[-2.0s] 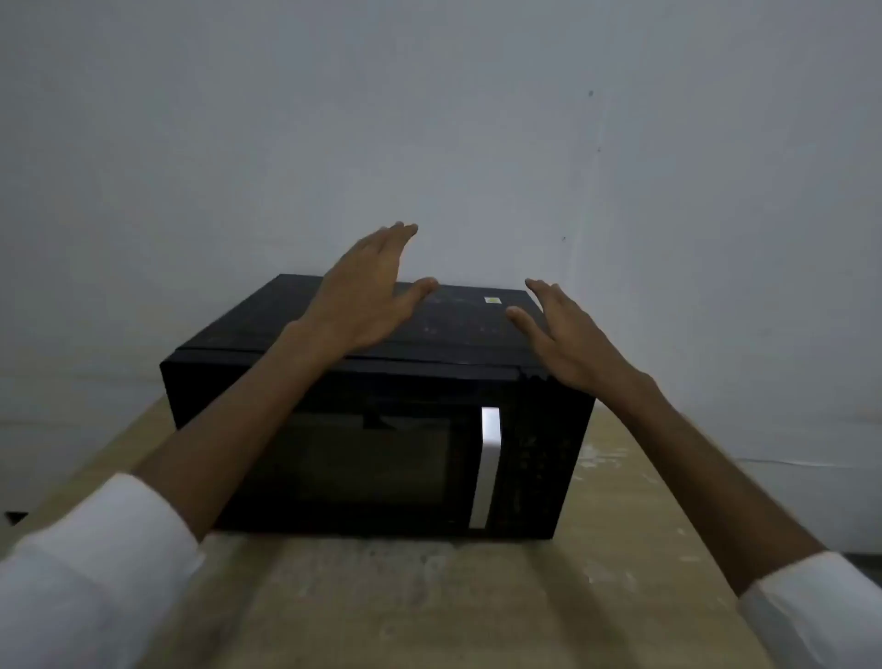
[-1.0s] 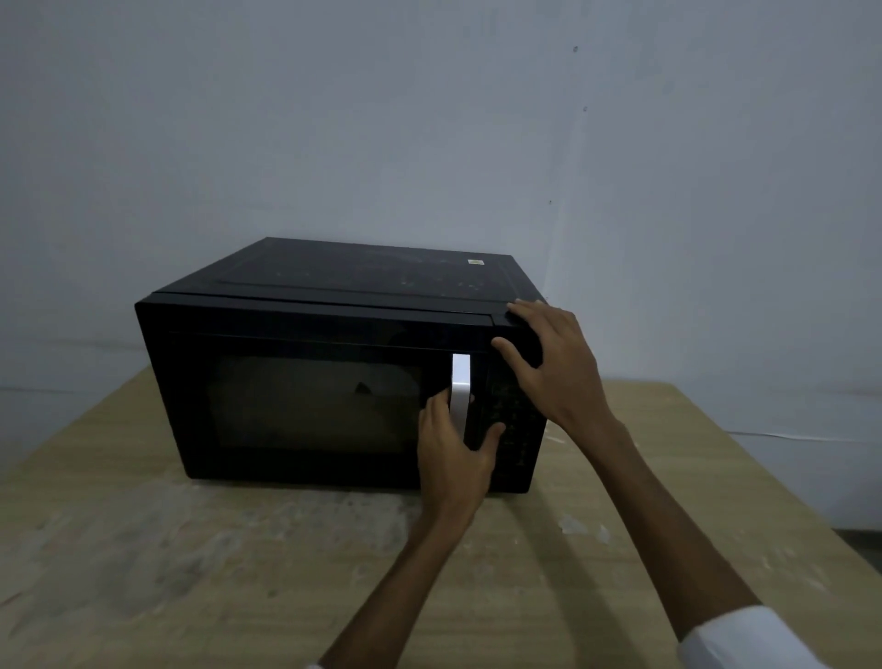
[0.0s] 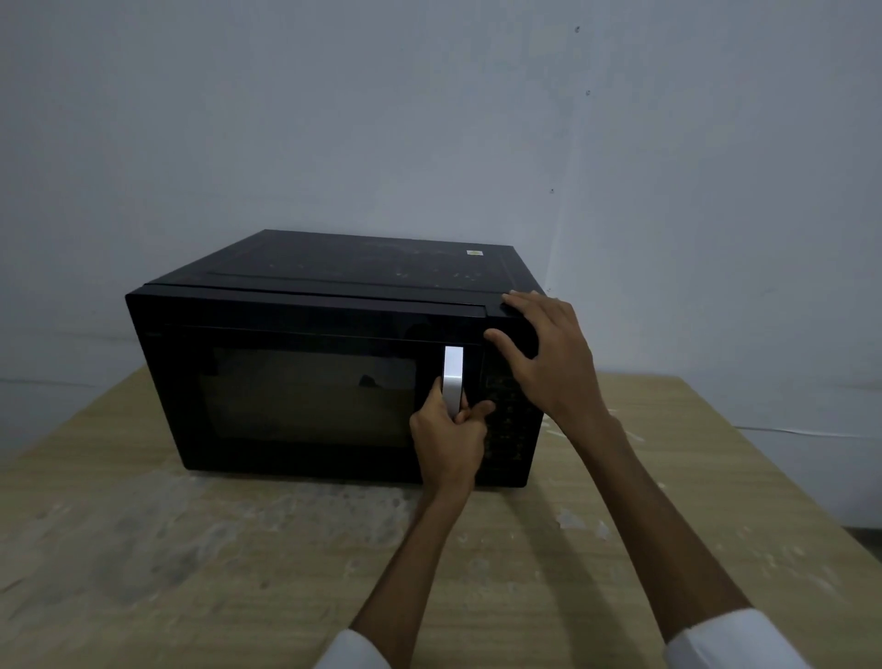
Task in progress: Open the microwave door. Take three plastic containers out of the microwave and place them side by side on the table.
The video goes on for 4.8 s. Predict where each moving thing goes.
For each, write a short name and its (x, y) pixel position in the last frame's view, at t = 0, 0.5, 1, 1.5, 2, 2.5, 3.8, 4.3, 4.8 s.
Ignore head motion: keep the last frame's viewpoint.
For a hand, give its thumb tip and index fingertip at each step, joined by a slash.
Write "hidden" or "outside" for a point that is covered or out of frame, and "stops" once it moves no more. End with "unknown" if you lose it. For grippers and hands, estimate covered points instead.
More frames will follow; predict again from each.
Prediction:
black microwave door: (314, 392) (308, 405) (299, 419) (273, 455) (210, 543) (28, 668) outside stops
clear container with reddish round food: hidden hidden hidden hidden (264, 490) (264, 490) (307, 388) (321, 395) (380, 454)
left hand: (487, 407)/(472, 409) (485, 408)/(476, 411) (485, 427)/(451, 424) (402, 376)/(416, 353) (259, 341)/(314, 409) (144, 465)/(173, 456) (291, 388)/(249, 372) (299, 406)/(270, 384) (332, 457)/(306, 428)
right hand: (493, 330)/(509, 299) (494, 331)/(509, 301) (507, 320)/(510, 298) (494, 328)/(501, 301) (487, 335)/(497, 307) (399, 383)/(407, 343) (362, 389)/(391, 369) (374, 390)/(395, 374) (439, 445)/(460, 418)

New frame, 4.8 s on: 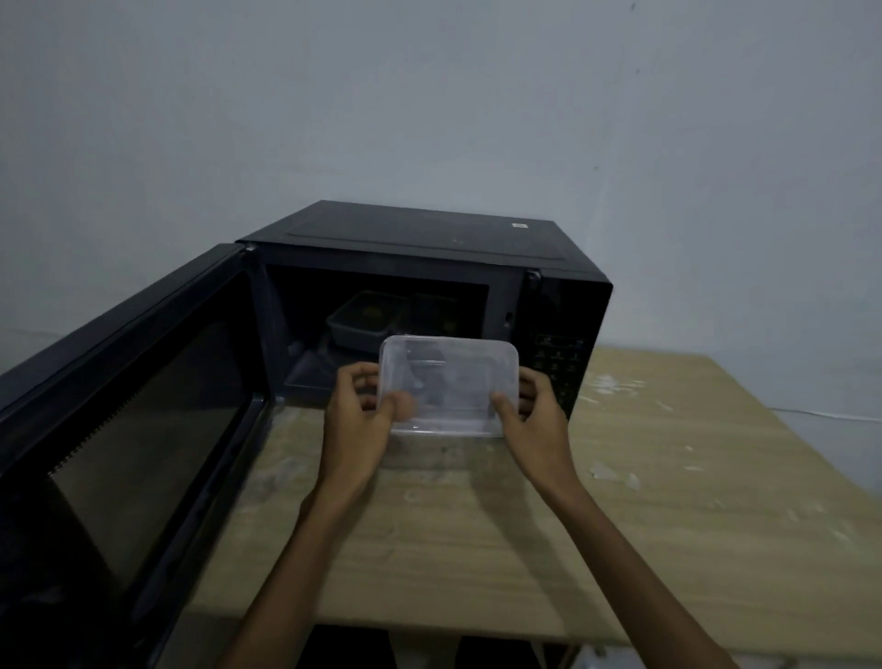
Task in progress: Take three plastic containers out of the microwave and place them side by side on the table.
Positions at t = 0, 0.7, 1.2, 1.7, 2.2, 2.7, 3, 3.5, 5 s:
clear container with reddish round food: (449, 386) (673, 422) (718, 403) (680, 397) stops
clear container with yellow food: (444, 317) (444, 317) (444, 317) (444, 317) (444, 317) (444, 317) (444, 317) (444, 317) (416, 332)
left hand: (401, 393)/(379, 367) (606, 424)/(584, 391) (667, 412)/(646, 384) (644, 401)/(627, 386) (643, 393)/(623, 380) (650, 454)/(641, 423) (531, 439)/(522, 406) (408, 369)/(398, 348) (383, 351)/(375, 340)
right hand: (494, 388)/(512, 367) (725, 434)/(741, 410) (764, 410)/(767, 400) (719, 397)/(721, 399) (737, 392)/(748, 398) (670, 422)/(671, 412) (569, 433)/(571, 418) (433, 375)/(442, 359) (437, 350)/(448, 339)

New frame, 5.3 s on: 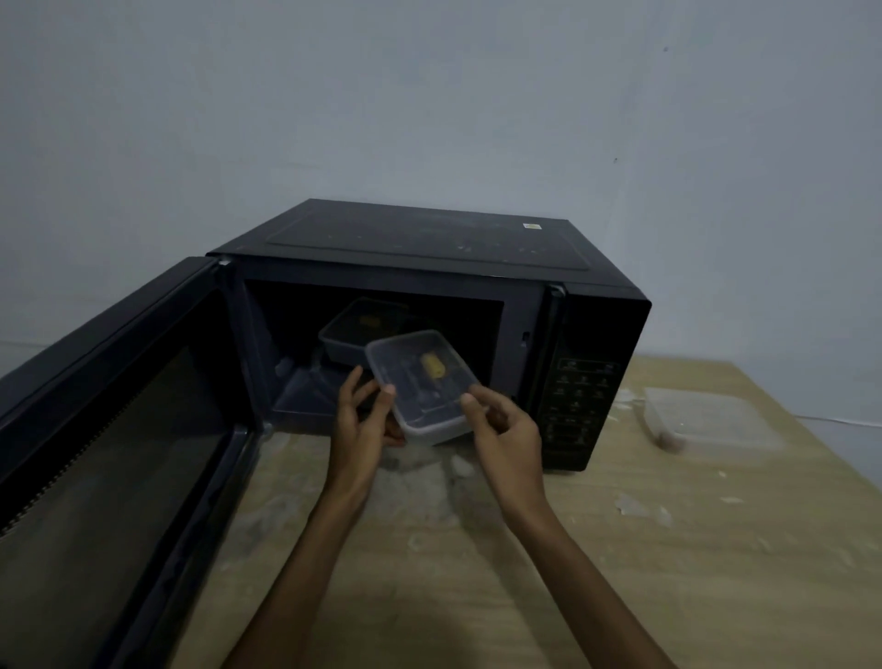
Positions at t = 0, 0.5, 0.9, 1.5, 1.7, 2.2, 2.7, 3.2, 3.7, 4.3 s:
clear container with yellow food: (426, 385) (469, 445) (569, 484) (714, 492) (729, 495) (725, 491) (733, 482) stops
left hand: (387, 386)/(359, 367) (436, 438)/(421, 422) (520, 497)/(516, 485) (690, 502)/(667, 487) (712, 498)/(687, 488) (718, 489)/(691, 480) (609, 479)/(597, 460) (392, 424)/(383, 403) (343, 359)/(318, 341) (345, 348)/(329, 335)
right hand: (466, 396)/(469, 384) (542, 456)/(536, 436) (625, 476)/(637, 435) (770, 483)/(792, 465) (781, 480)/(807, 470) (786, 481)/(811, 474) (694, 486)/(701, 460) (437, 462)/(445, 426) (365, 365)/(383, 346) (359, 353)/(366, 352)

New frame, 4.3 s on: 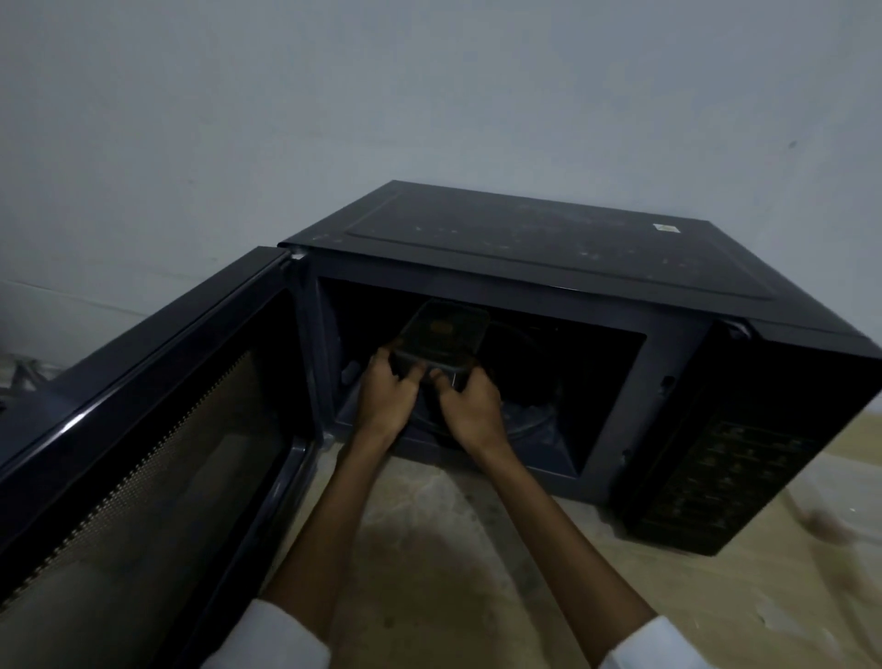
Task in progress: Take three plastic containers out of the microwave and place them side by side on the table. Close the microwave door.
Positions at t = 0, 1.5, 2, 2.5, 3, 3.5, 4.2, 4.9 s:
black microwave door: (138, 490) (138, 490) (138, 490) (138, 490) (138, 490) (138, 490) (165, 516) (256, 533)
clear container with yellow food: (441, 339) outside outside outside outside stops
left hand: (421, 360)/(403, 341) outside/(713, 632) outside outside (856, 638)/(828, 609) (592, 432)/(585, 400) (170, 556)/(54, 465) (410, 649)/(260, 542)
right hand: (437, 369)/(444, 366) outside outside outside outside (848, 387)/(847, 319) (703, 381)/(743, 313) (724, 385)/(742, 320)

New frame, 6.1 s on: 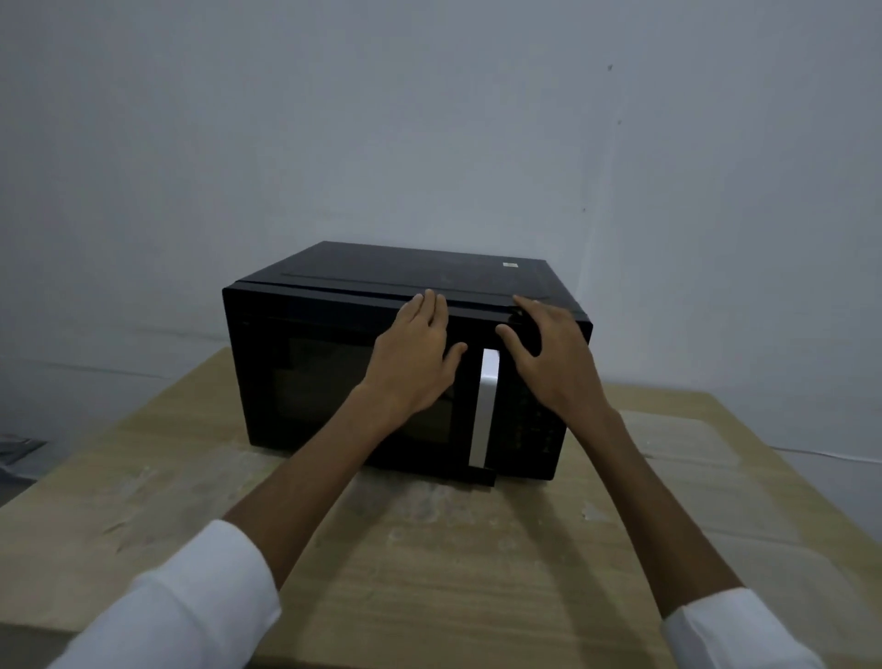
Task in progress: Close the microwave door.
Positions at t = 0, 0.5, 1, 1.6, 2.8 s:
left hand: (462, 342)/(439, 292) (468, 330)/(440, 289) (469, 326)/(440, 291) (468, 323)/(437, 294) (450, 289)/(426, 273)
right hand: (502, 326)/(519, 297) (501, 324)/(521, 292) (501, 323)/(522, 299) (501, 322)/(521, 301) (518, 265)/(524, 294)

